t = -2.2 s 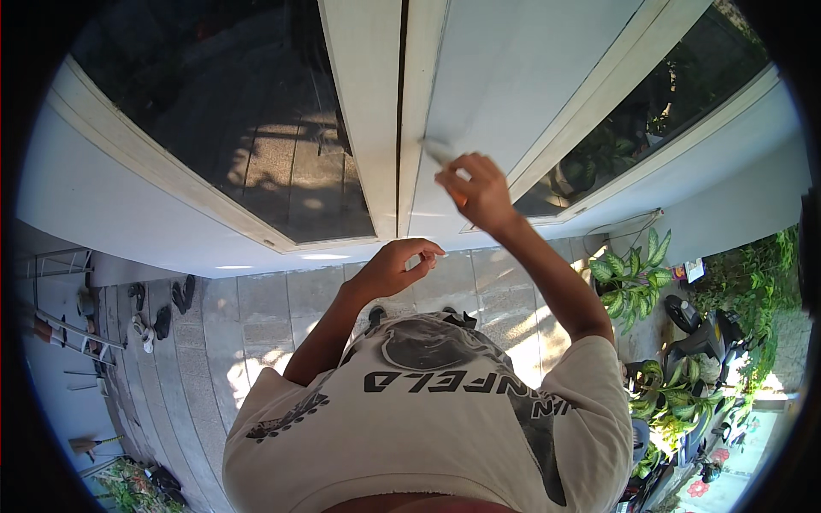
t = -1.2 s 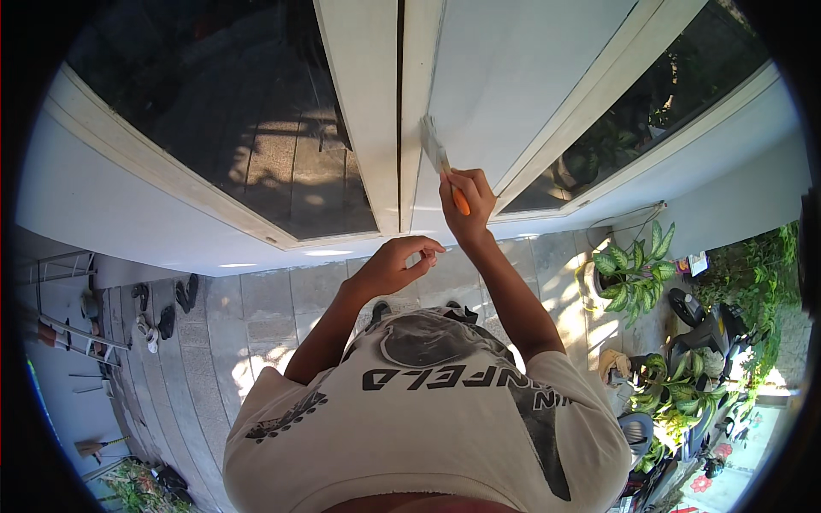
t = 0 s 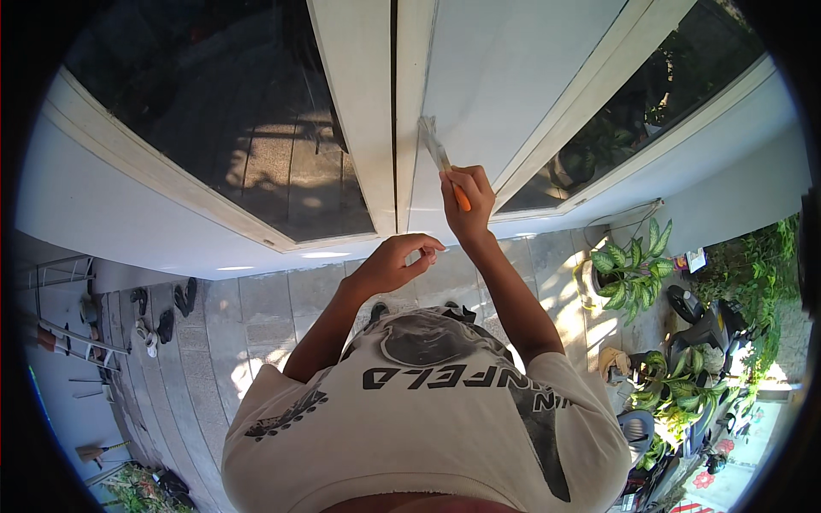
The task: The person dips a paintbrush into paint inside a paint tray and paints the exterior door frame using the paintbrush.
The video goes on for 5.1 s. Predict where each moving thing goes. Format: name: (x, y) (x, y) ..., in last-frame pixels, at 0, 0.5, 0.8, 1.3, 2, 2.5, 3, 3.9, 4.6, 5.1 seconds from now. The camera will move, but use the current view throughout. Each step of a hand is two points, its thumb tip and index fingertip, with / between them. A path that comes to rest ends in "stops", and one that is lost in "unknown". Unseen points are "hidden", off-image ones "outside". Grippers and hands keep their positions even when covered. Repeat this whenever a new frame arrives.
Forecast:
paintbrush with orange-tipped handle: (444, 164) (449, 176) (442, 169) (440, 188) (475, 57) (449, 136) (534, 3) (446, 64) (427, 154) (444, 176)
left hand: (429, 259)/(439, 250) (426, 261)/(436, 252) (429, 260)/(439, 252) (429, 258)/(439, 250) (431, 257)/(440, 247) (427, 260)/(439, 252) (428, 261)/(437, 251) (425, 266)/(438, 257) (414, 270)/(426, 263) (410, 269)/(421, 262)
right hand: (443, 175)/(450, 174) (446, 181)/(453, 179) (443, 178)/(449, 176) (439, 185)/(445, 184) (475, 62)/(491, 67) (449, 128)/(460, 135) outside (435, 75)/(447, 84) (421, 164)/(428, 168) (443, 184)/(447, 180)

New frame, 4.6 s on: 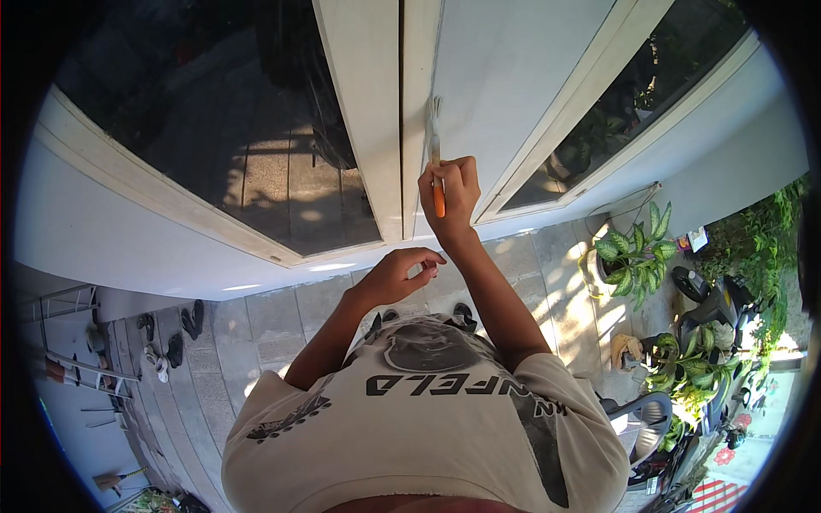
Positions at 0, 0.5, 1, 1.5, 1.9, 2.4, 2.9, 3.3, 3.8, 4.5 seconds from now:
paintbrush with orange-tipped handle: (436, 156) (454, 177) (532, 24) (489, 63) outside (512, 8) (469, 170) (504, 228) (520, 260) (493, 330)
left hand: (429, 273)/(441, 265) (426, 272)/(435, 265) (430, 262)/(439, 255) (435, 256)/(444, 247) (437, 253)/(444, 245) (446, 257)/(454, 247) (460, 264)/(467, 258) (497, 273)/(506, 258) (526, 289)/(534, 261) (498, 352)/(507, 337)
right hand: (430, 167)/(438, 171) (453, 186)/(457, 181) (534, 54)/(528, 44) (492, 76)/(501, 68) (515, 36)/(513, 20) (512, 31)/(517, 27) (474, 192)/(473, 185) (506, 228)/(510, 225) (522, 266)/(523, 255) (492, 340)/(493, 332)

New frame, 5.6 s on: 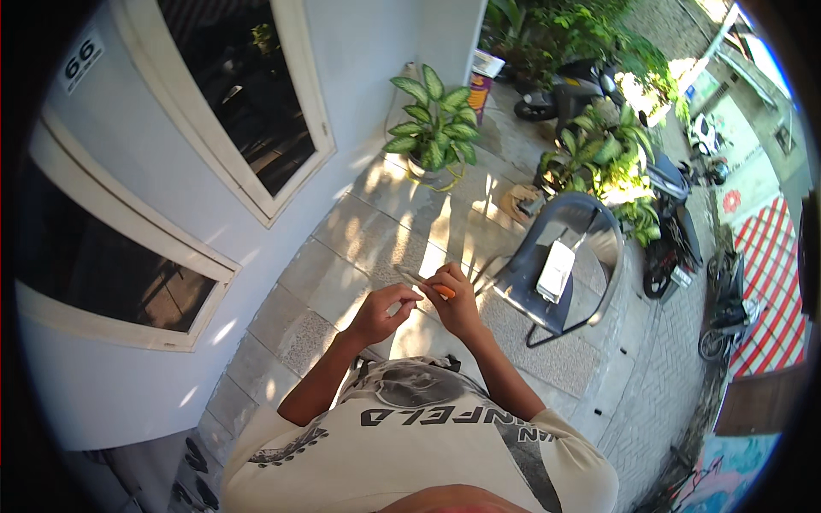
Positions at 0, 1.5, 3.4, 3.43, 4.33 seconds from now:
paintbrush with orange-tipped handle: (425, 283) (581, 301) (560, 268) (561, 268) (556, 285)
left hand: (411, 306)/(417, 300) (555, 272)/(557, 274) (500, 273)/(504, 241) stops
right hand: (422, 290)/(427, 285) (585, 301)/(584, 302) (561, 265)/(560, 269) (561, 265)/(560, 269) (557, 290)/(556, 286)

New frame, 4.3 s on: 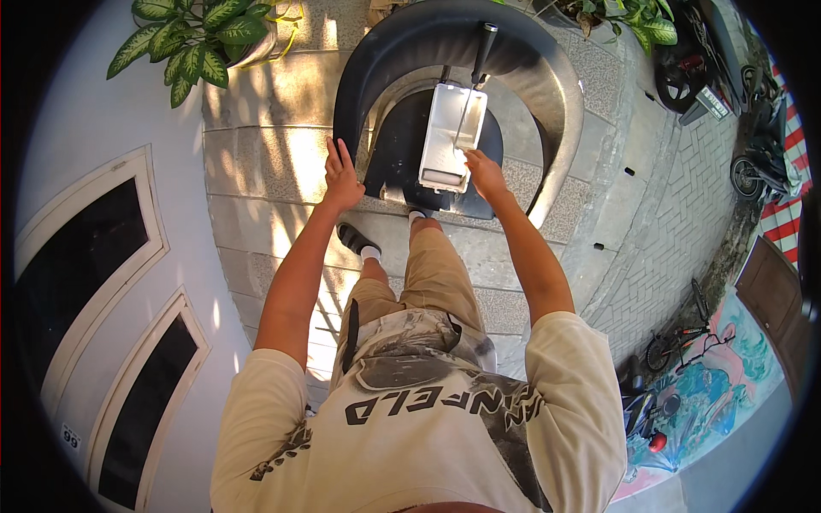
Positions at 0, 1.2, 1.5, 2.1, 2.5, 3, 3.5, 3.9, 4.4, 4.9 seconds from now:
paintbrush with orange-tipped handle: (464, 153) (523, 156) (528, 149) (299, 212) (195, 300) (163, 332) (126, 339) (110, 339) (87, 396) hidden
left hand: (357, 183)/(338, 139) (359, 181)/(340, 130) (355, 196)/(354, 169) (268, 335)/(259, 318) (234, 398)/(225, 391) (227, 414)/(221, 409) (187, 403)/(182, 399) (168, 394)/(164, 390) (151, 394)/(147, 391) (146, 396)/(143, 393)
right hand: (466, 164)/(465, 154) (554, 172)/(542, 162) (562, 169)/(546, 159) (341, 200)/(316, 217) (205, 295)/(202, 301) (158, 324)/(160, 327) (118, 331)/(122, 332) (104, 333)/(104, 332) (82, 396)/(81, 393) unknown

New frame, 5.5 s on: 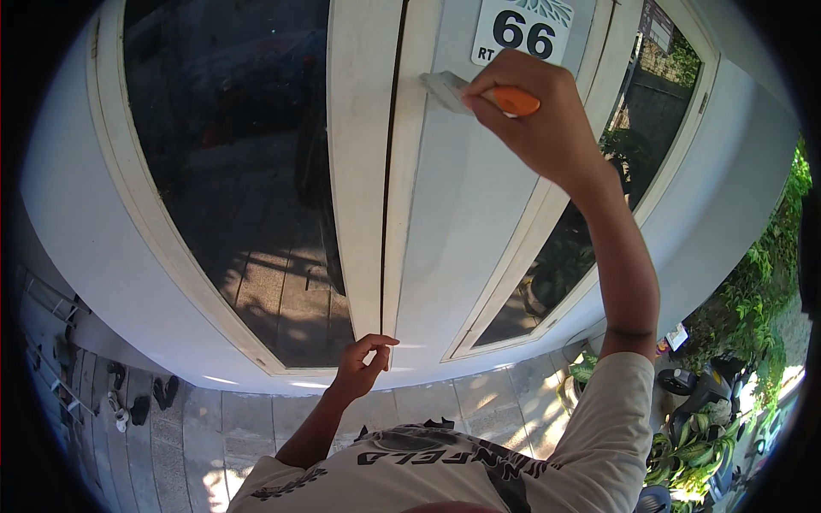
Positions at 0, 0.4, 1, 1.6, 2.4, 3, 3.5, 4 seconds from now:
paintbrush with orange-tipped handle: (477, 96) (485, 55) (494, 1) (485, 96) (509, 83) hidden hidden hidden
left hand: (387, 349)/(395, 345) (402, 344)/(410, 339) (406, 344)/(414, 338) (406, 348)/(412, 342) (407, 352)/(415, 346) (407, 349)/(414, 344) (409, 345)/(416, 339) unknown
right hand: (477, 93)/(483, 88) outside outside (483, 95)/(487, 88) (513, 86)/(514, 77) outside outside outside

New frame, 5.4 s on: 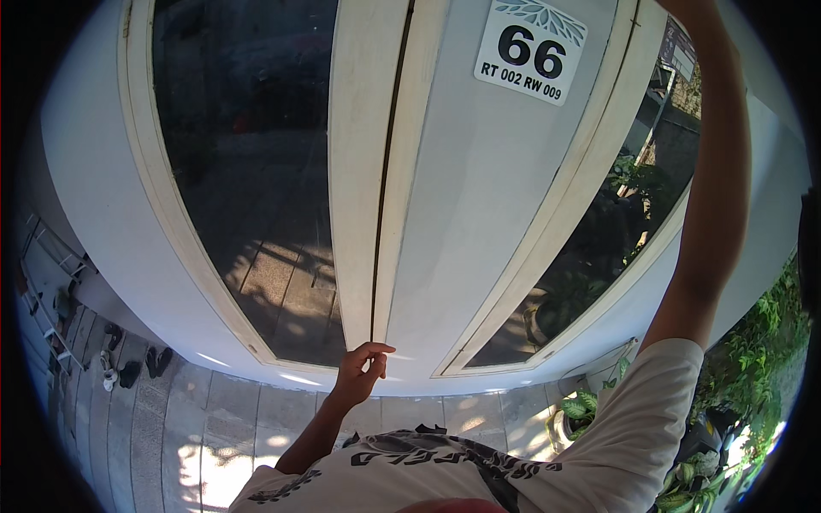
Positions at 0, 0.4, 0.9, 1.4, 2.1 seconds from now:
paintbrush with orange-tipped handle: hidden (555, 14) (599, 13) hidden hidden

